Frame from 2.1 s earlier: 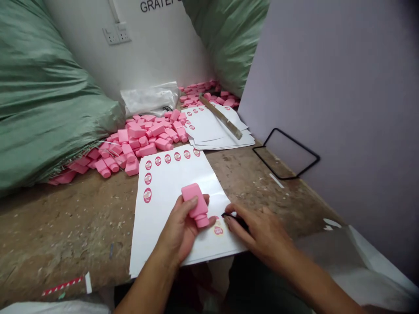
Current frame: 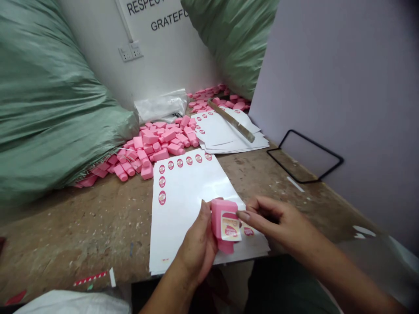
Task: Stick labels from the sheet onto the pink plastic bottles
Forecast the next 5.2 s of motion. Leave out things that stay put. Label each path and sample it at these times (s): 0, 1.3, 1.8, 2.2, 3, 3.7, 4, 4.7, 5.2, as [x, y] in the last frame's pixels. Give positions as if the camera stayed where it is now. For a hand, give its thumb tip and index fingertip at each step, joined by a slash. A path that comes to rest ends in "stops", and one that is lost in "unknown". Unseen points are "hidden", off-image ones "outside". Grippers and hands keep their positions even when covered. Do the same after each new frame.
pink plastic bottle: hidden hidden hidden [115, 172] [224, 200] stops
black pen-like tool: hidden hidden hidden [258, 204] [267, 222] [261, 222] [261, 222] [267, 220] [259, 221]

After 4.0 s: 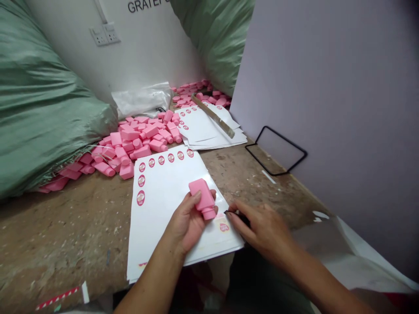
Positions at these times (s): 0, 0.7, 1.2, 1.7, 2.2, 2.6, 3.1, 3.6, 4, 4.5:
pink plastic bottle: [202, 198] [202, 198] [203, 198] [202, 198] [201, 200] [201, 200] [201, 200] [202, 200] [212, 226] [212, 235]
black pen-like tool: [238, 215] [244, 213] [237, 215] [237, 215] [237, 216] [246, 225] [239, 216] hidden hidden hidden
pink and cream label: [223, 224] [223, 224] [223, 224] [223, 224] [223, 224] [223, 224] [222, 224] [240, 219] [222, 229] [216, 230]
left hand: [202, 191]/[203, 185] [200, 190]/[203, 187] [200, 191]/[203, 187] [201, 191]/[203, 187] [201, 194]/[201, 188] [200, 193]/[201, 188] [202, 194]/[200, 189] [204, 194]/[201, 188] [196, 200]/[211, 200] [193, 207]/[212, 205]
right hand: [231, 213]/[231, 218] [234, 211]/[238, 218] [227, 212]/[233, 216] [243, 214]/[254, 225] [226, 215]/[232, 217] [234, 220]/[242, 229] [227, 215]/[233, 217] [240, 207]/[251, 219] [226, 214]/[234, 223] [221, 215]/[229, 225]

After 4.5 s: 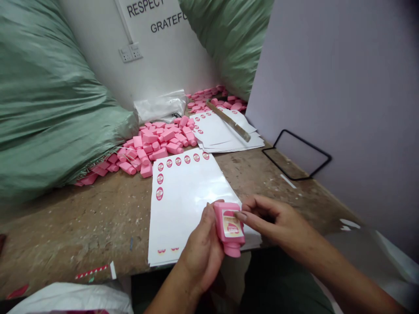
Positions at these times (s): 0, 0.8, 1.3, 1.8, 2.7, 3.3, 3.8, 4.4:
pink plastic bottle: [228, 228] [228, 225] [226, 227] [228, 227] [228, 228] [225, 228] [205, 254] hidden
black pen-like tool: hidden hidden hidden hidden hidden [249, 210] [249, 203] [251, 229]
pink and cream label: [232, 223] [239, 223] [233, 225] [230, 225] [230, 223] [224, 221] [206, 249] hidden
left hand: [210, 202]/[228, 201] [217, 205]/[224, 203] [210, 204]/[223, 200] [212, 204]/[224, 201] [214, 204]/[226, 201] [237, 224]/[231, 208] [218, 276]/[204, 225] [169, 255]/[177, 241]
right hand: [237, 210]/[245, 221] [244, 205]/[251, 220] [235, 210]/[244, 222] [231, 212]/[244, 222] [232, 210]/[246, 221] [239, 206]/[239, 207] [230, 202]/[235, 201] [239, 229]/[236, 221]

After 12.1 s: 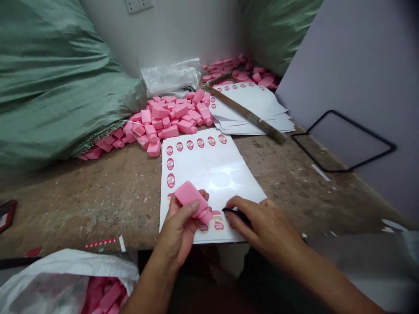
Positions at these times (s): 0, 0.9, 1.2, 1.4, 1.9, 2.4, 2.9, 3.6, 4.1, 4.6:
pink plastic bottle: [193, 201] [194, 202] [195, 202] [193, 201] [192, 201] [191, 203] [192, 203] [192, 204] [199, 209] [215, 226]
pink and cream label: [218, 221] [218, 221] [218, 221] [218, 221] [218, 221] [218, 221] [218, 221] [217, 221] [229, 223] [223, 226]
left hand: [198, 200]/[189, 187] [195, 197]/[191, 188] [197, 197]/[192, 188] [194, 196]/[191, 187] [193, 196]/[188, 186] [186, 191]/[188, 186] [189, 193]/[189, 186] [188, 193]/[189, 187] [194, 194]/[194, 187] [192, 196]/[212, 191]
right hand: [229, 213]/[227, 212] [230, 212]/[228, 215] [228, 211]/[227, 215] [228, 213]/[227, 214] [227, 212]/[225, 213] [226, 210]/[230, 213] [229, 210]/[229, 212] [222, 211]/[230, 215] [235, 206]/[253, 220] [232, 209]/[247, 221]

